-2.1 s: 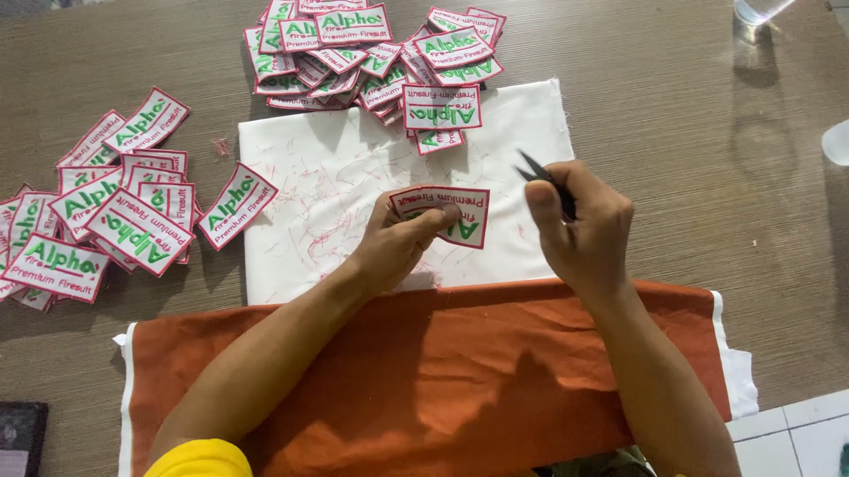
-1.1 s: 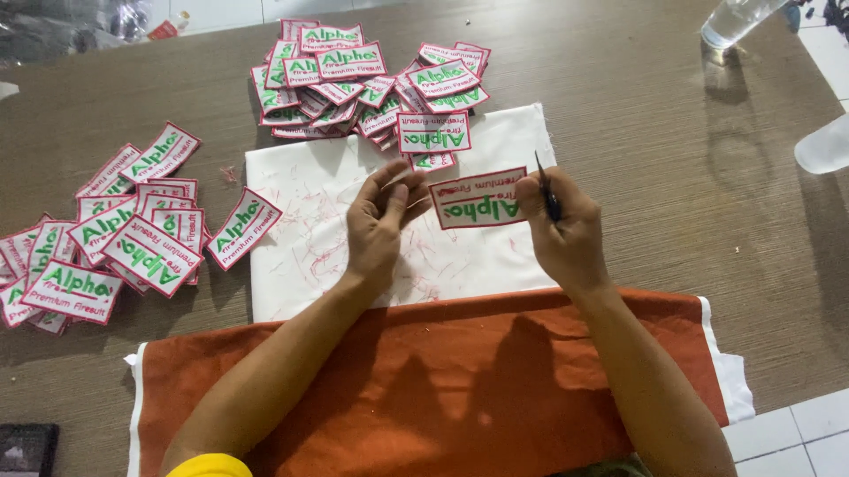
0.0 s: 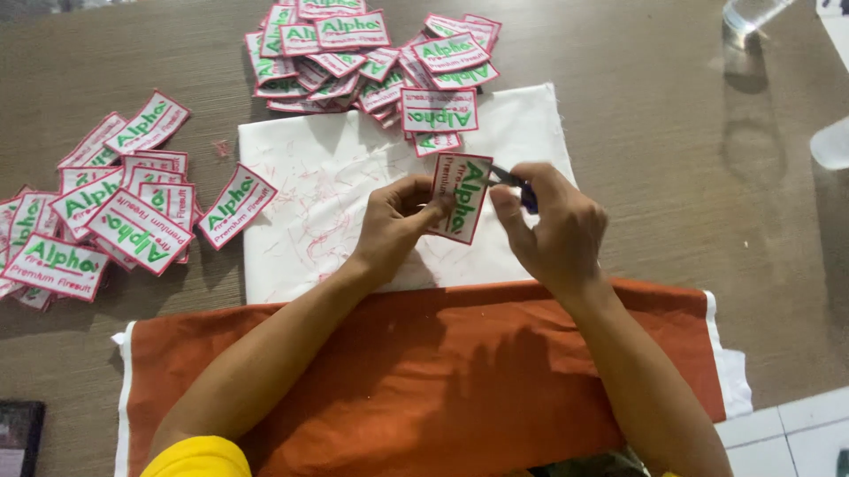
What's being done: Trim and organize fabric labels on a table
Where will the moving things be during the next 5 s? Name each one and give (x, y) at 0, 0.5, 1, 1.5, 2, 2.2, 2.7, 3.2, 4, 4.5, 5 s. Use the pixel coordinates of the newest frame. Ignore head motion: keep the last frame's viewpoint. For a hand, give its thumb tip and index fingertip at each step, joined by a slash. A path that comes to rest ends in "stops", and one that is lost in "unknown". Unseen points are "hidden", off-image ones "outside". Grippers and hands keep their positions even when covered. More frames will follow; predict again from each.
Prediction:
black thread snips: (517, 187) (495, 194) (498, 194) (494, 195) (496, 196) (495, 197) (499, 202) (519, 207) (498, 195) (502, 206) (510, 209)
left hand: (455, 203)/(454, 186) (460, 202)/(459, 185) (457, 191)/(460, 182) (461, 197)/(461, 186) (460, 195)/(461, 185) (464, 197)/(464, 188) (461, 204)/(465, 193) (459, 203)/(464, 191) (459, 202)/(457, 180) (460, 206)/(450, 161) (459, 207)/(437, 163)
right hand: (494, 188)/(512, 184) (476, 194)/(507, 183) (476, 196)/(505, 186) (471, 197)/(502, 187) (473, 199)/(504, 189) (472, 199)/(504, 188) (475, 205)/(502, 198) (486, 200)/(502, 199) (480, 200)/(507, 186) (480, 206)/(499, 201) (483, 204)/(506, 205)

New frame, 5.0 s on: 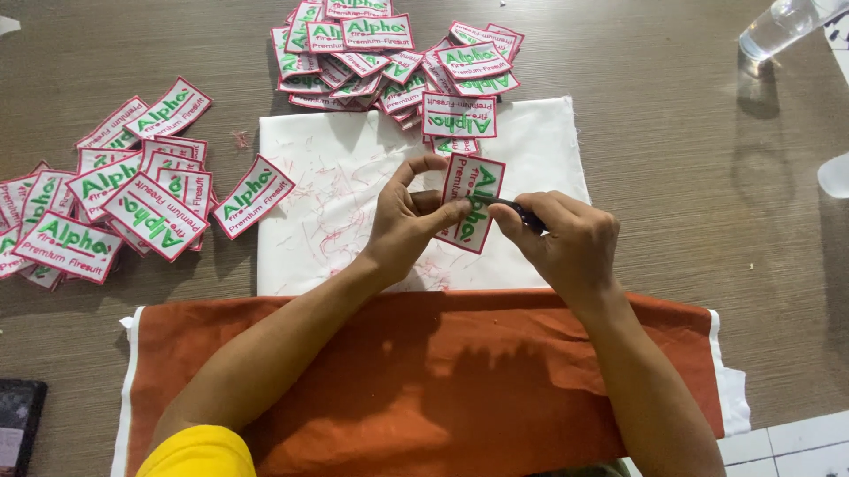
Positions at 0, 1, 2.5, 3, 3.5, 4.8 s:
black thread snips: (520, 213) (547, 196) (507, 188) (495, 194) (518, 193) (559, 159)
red-bordered Alpha fabric label: (470, 203) (468, 184) (193, 150) (181, 180) stops
red-bordered Alpha fabric label: (459, 114) (459, 114) (459, 114) (459, 114) (466, 118) (520, 155)
left hand: (470, 208)/(449, 164) (464, 188)/(455, 183) (151, 162)/(127, 137) (265, 156)/(260, 128) (458, 128)/(428, 117) (433, 148)/(459, 114)
right hand: (495, 207)/(516, 209) (519, 191)/(516, 206) (491, 183)/(503, 208) (479, 190)/(488, 211) (502, 189)/(506, 204) (527, 155)/(526, 163)

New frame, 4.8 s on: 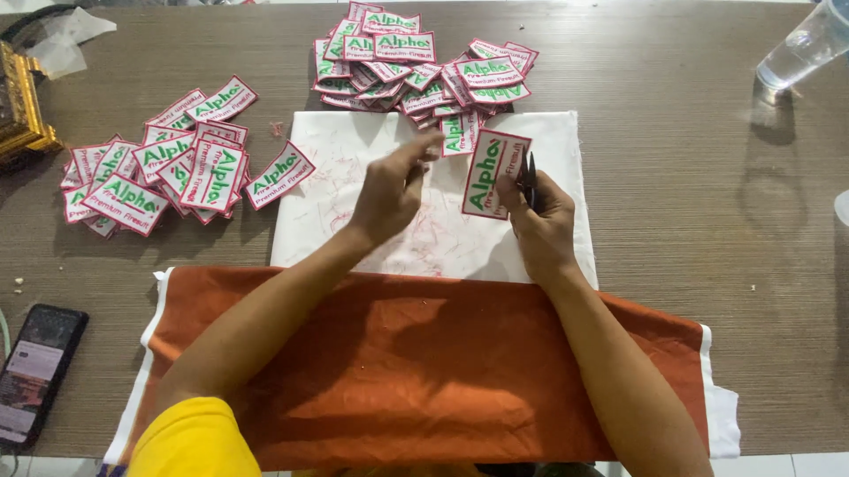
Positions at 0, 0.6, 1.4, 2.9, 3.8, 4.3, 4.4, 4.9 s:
black thread snips: (528, 180) (536, 181) (540, 198) (530, 210) (534, 207) (521, 208) (516, 204) (503, 220)
red-bordered Alpha fabric label: (496, 175) (505, 170) (433, 139) (488, 175) (485, 247) (467, 245) stops
left hand: (422, 163)/(444, 135) (430, 201)/(458, 176) (429, 161)/(431, 150) (469, 201)/(474, 184) (479, 232)/(485, 230) (460, 216)/(467, 203) (458, 214)/(463, 199) (455, 213)/(460, 181)
right hand: (499, 175)/(499, 182) (512, 174)/(511, 189) (533, 187)/(498, 186) (496, 201)/(498, 207) (503, 200)/(507, 201) (492, 211)/(502, 203) (513, 203)/(509, 213) (487, 221)/(506, 215)

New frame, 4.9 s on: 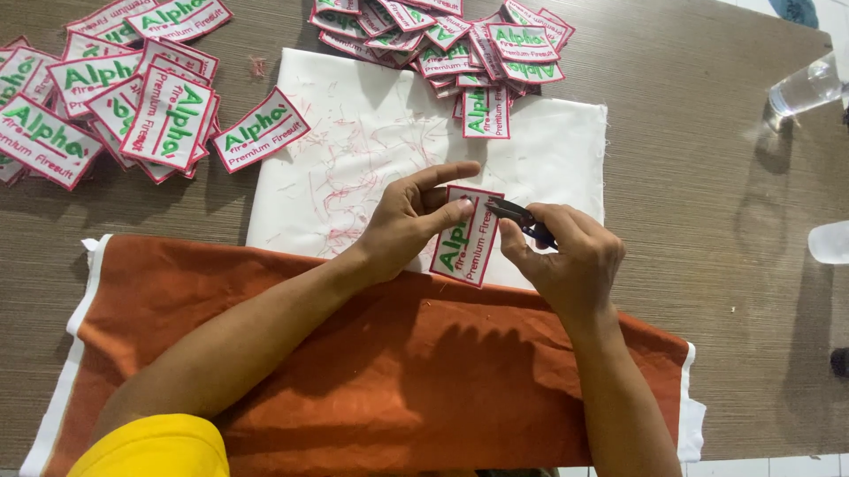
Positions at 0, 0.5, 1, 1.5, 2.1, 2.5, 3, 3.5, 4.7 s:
black thread snips: (521, 219) (529, 212) (534, 214) (534, 209) (550, 213) (519, 224) (524, 226) (525, 220) (528, 229)
red-bordered Alpha fabric label: (467, 236) (476, 231) (479, 218) (479, 224) (490, 231) (484, 230) (483, 239) (495, 223) (495, 235)
left hand: (471, 204)/(478, 167) (476, 212)/(471, 154) (481, 210)/(472, 141) (483, 214)/(477, 146) (475, 202)/(475, 164) (471, 200)/(466, 160) (477, 209)/(472, 155) (475, 206)/(475, 177) (478, 214)/(474, 164)
right hand: (504, 218)/(524, 213) (512, 207)/(535, 209) (519, 209)/(530, 215) (518, 207)/(529, 212) (529, 199)/(520, 213) (503, 218)/(522, 227) (501, 215)/(523, 235) (507, 215)/(534, 226) (510, 217)/(526, 238)

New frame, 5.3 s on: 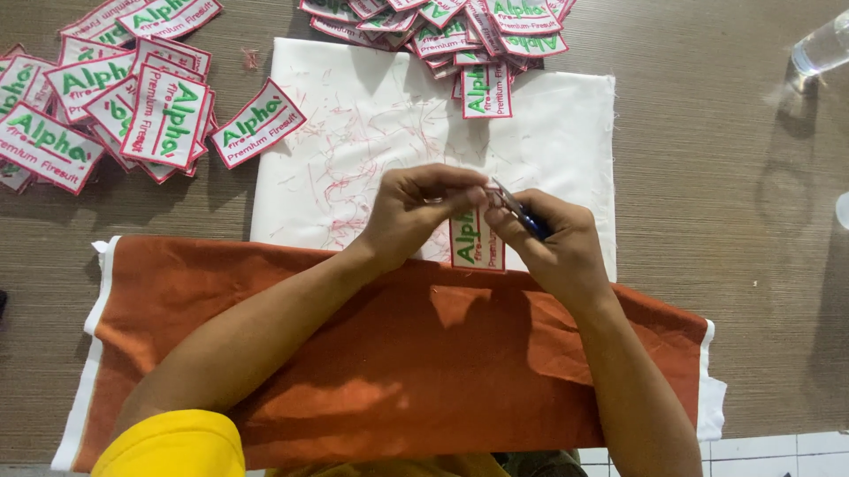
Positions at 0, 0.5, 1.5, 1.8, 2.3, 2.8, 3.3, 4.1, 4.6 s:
black thread snips: (520, 213) (565, 187) (541, 199) (536, 204) (533, 208) (542, 208) (525, 212) (538, 187) (570, 180)
red-bordered Alpha fabric label: (478, 231) (501, 190) (489, 212) (491, 203) (495, 199) (496, 207) (492, 208) (498, 213) (498, 219)
left hand: (479, 194)/(483, 178) (482, 190)/(486, 174) (464, 204)/(487, 186) (467, 197)/(476, 154) (468, 186)/(448, 131) (475, 206)/(453, 144) (472, 197)/(446, 154) (481, 203)/(450, 156) (486, 205)/(488, 174)
right hand: (491, 211)/(493, 219) (545, 174)/(552, 169) (513, 191)/(538, 188) (515, 199)/(544, 196) (512, 200)/(540, 201) (517, 204)/(543, 195) (502, 209)/(530, 201) (483, 205)/(530, 177) (534, 181)/(565, 168)

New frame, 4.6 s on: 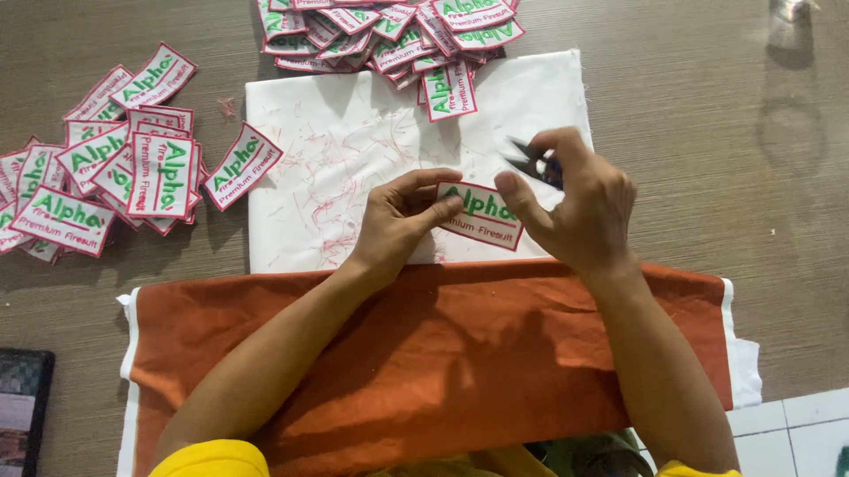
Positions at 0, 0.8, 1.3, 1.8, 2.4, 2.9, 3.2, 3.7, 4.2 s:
black thread snips: (540, 164) (506, 197) (500, 198) (523, 191) (528, 184) (471, 229) (496, 191) (522, 192) (575, 173)
red-bordered Alpha fabric label: (480, 215) (456, 209) (462, 212) (463, 209) (478, 186) (460, 176) (467, 187) (478, 205) (481, 211)
left hand: (465, 203)/(463, 172) (449, 197)/(442, 161) (450, 198)/(443, 160) (455, 198)/(448, 163) (387, 151)/(399, 139) (439, 178)/(442, 165) (433, 182)/(439, 166) (445, 194)/(454, 173) (454, 201)/(457, 183)
right hand: (502, 172)/(534, 153) (481, 193)/(509, 189) (473, 194)/(500, 189) (485, 177)/(506, 185) (501, 174)/(503, 196) (482, 199)/(472, 191) (477, 207)/(498, 185) (490, 180)/(517, 184) (541, 146)/(537, 168)

